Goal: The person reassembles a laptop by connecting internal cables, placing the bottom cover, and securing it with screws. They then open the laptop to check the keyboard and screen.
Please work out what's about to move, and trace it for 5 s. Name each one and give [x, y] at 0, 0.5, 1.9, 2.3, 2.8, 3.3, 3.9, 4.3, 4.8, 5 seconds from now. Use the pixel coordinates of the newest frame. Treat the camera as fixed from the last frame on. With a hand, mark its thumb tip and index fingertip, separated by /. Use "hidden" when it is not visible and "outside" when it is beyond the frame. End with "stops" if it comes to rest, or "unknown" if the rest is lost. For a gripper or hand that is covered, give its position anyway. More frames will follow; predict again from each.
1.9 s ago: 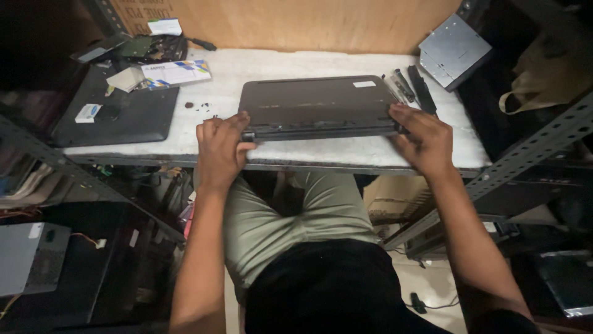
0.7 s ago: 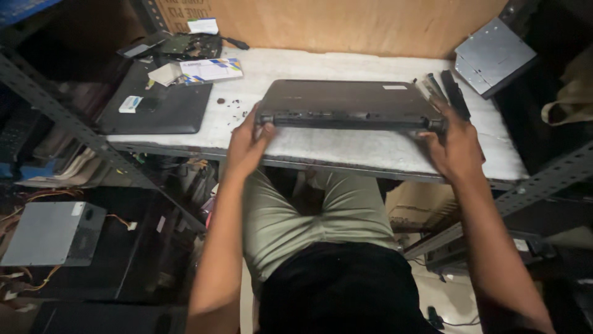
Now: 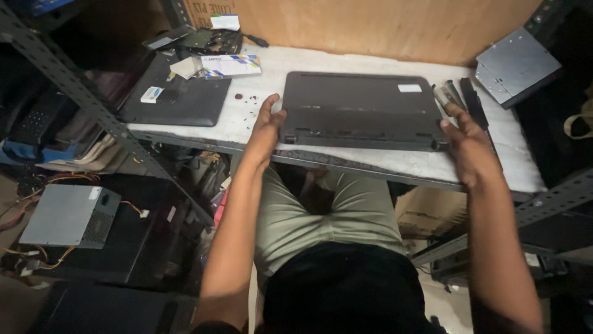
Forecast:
dark gray laptop: [359, 110] [372, 73] [385, 110] [388, 104] [384, 96] [385, 89] [382, 85] stops
left hand: [284, 114]/[279, 97] [284, 103]/[278, 78] [272, 89]/[281, 80] [351, 94]/[341, 63] [368, 75]/[357, 54] [365, 69]/[366, 33] [364, 74]/[359, 38] [356, 70]/[357, 41] [361, 64]/[359, 46] [360, 64]/[358, 53]
right hand: [444, 124]/[445, 108] [435, 124]/[450, 87] [492, 115]/[510, 106] [415, 95]/[436, 71] [389, 84]/[407, 63] [396, 79]/[406, 46] [387, 76]/[402, 39] [390, 70]/[399, 37] [391, 75]/[391, 57] [383, 70]/[386, 63]

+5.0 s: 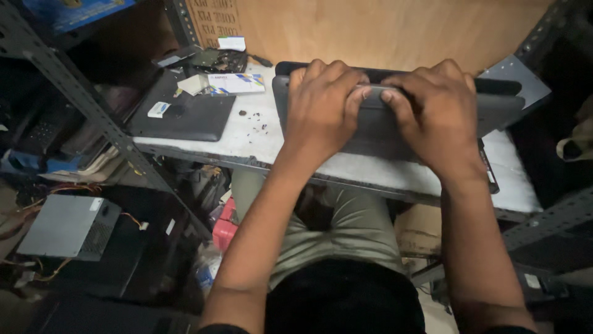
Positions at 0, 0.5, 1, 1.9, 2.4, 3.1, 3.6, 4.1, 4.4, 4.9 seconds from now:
dark gray laptop: [385, 111] [383, 114] [385, 115] [380, 115] [382, 112] [392, 94] [385, 104] [405, 85] [412, 93] [371, 99]
left hand: [366, 90]/[364, 80] [366, 93]/[362, 89] [368, 95]/[359, 87] [307, 88]/[295, 77] [287, 82]/[288, 80] [283, 65]/[273, 56] [280, 80]/[278, 80] [256, 78]/[283, 87] [266, 79]/[288, 104] [260, 74]/[268, 91]
right hand: [387, 96]/[390, 90] [382, 98]/[388, 89] [393, 105]/[404, 93] [484, 100]/[494, 94] [514, 97]/[508, 93] [522, 97]/[522, 87] [490, 118]/[486, 112] [555, 61]/[537, 63] [552, 79]/[530, 99] [457, 110]/[456, 105]

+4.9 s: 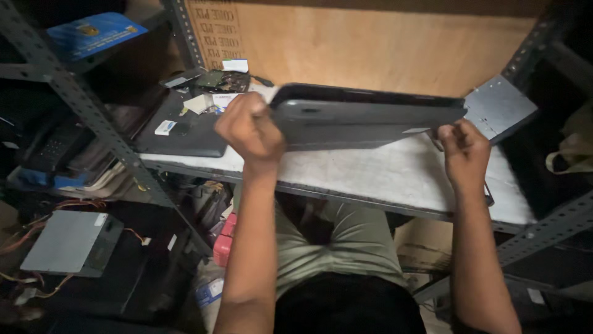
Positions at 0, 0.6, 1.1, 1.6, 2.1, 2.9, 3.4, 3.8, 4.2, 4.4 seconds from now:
dark gray laptop: [361, 118] [389, 146] [385, 160] [391, 164] [398, 146] [403, 159] [404, 161] [409, 153] [411, 154] [418, 159]
left hand: [257, 98]/[264, 112] [472, 136]/[405, 154] [428, 188]/[396, 158] [421, 226]/[403, 185] [453, 229]/[430, 197] [354, 181]/[351, 162] [352, 192]/[352, 172] [357, 171]/[359, 159] [379, 190]/[381, 169] [398, 205]/[394, 183]
right hand: [444, 127]/[444, 122] [428, 174]/[469, 140] [463, 190]/[455, 158] [485, 131]/[476, 120] [471, 38]/[476, 38] [472, 209]/[495, 199] [474, 218]/[493, 208] [461, 199]/[491, 188] [429, 197]/[449, 186] [425, 203]/[442, 196]

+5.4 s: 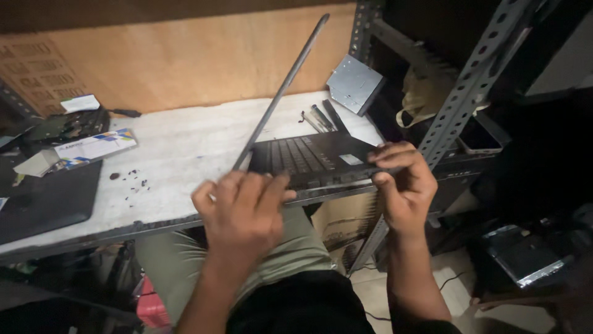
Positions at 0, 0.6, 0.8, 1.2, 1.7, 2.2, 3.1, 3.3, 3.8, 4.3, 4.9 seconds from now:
dark gray laptop: [296, 148] [289, 170] [288, 168] [285, 166] [284, 161] [317, 156] [257, 149] [226, 148] [264, 106] [271, 108] [268, 141]
left hand: [291, 186]/[283, 173] [331, 226]/[326, 209] [322, 227]/[324, 213] [331, 225]/[326, 211] [263, 213]/[250, 200] [303, 228]/[287, 217] [189, 189]/[184, 180] [140, 181]/[143, 166] [184, 141]/[157, 121] [280, 164]/[262, 133] [262, 207]/[264, 189]
right hand: [374, 173]/[382, 164] [352, 221]/[365, 211] [346, 224]/[352, 210] [348, 217]/[352, 213] [342, 199]/[351, 191] [311, 223]/[314, 206] [336, 166]/[329, 152] [320, 160]/[319, 144] [321, 129]/[336, 95] [302, 143]/[291, 132] [289, 205]/[318, 178]

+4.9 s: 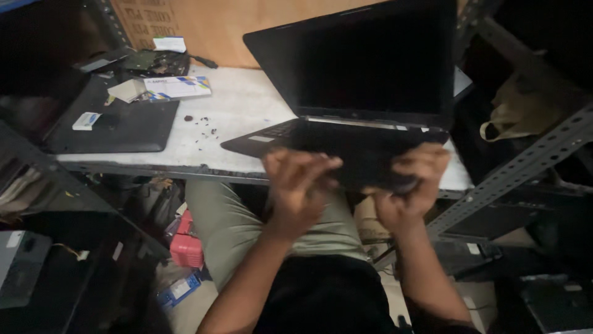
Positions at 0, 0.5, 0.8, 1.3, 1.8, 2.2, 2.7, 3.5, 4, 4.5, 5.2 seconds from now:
dark gray laptop: [357, 116] [354, 132] [376, 125] [372, 123] [356, 126] [358, 123] [348, 126] [355, 137] [348, 157] [392, 88] [307, 127]
left hand: [333, 179]/[339, 163] [340, 221]/[345, 208] [319, 214]/[321, 188] [306, 190]/[299, 172] [249, 157]/[252, 150] [247, 160]/[250, 147] [250, 158]/[249, 150] [279, 198]/[280, 177] [298, 194]/[256, 128] [283, 125]/[251, 95] [246, 120]/[232, 141]
right hand: [359, 185]/[396, 166] [360, 225]/[365, 207] [342, 200]/[339, 189] [431, 160]/[423, 151] [391, 168]/[398, 157] [430, 162]/[461, 157] [425, 165]/[427, 159] [359, 198]/[431, 120] [367, 195]/[386, 169] [434, 114]/[452, 103] [360, 115]/[372, 117]

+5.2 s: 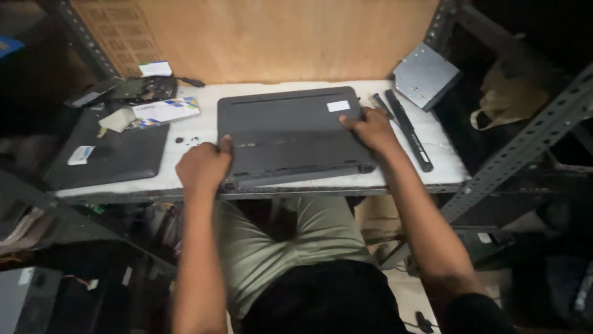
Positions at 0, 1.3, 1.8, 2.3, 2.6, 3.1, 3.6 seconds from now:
dark gray laptop: [292, 136] [304, 139] stops
thin dark-handled screwdriver: hidden [367, 62] [225, 118] [252, 116] [255, 113] [256, 115] [250, 117]
left hand: [228, 137]/[218, 159] [172, 167]/[177, 157] [179, 174]/[182, 165] [193, 167]/[196, 162] [215, 177]/[218, 171] [218, 181]/[225, 174] [225, 179]/[229, 172]
right hand: [344, 119]/[357, 118] [350, 56]/[353, 35] [227, 94]/[229, 76] [256, 93]/[257, 76] [259, 92]/[260, 74] [259, 93]/[260, 73] [253, 95]/[252, 74]

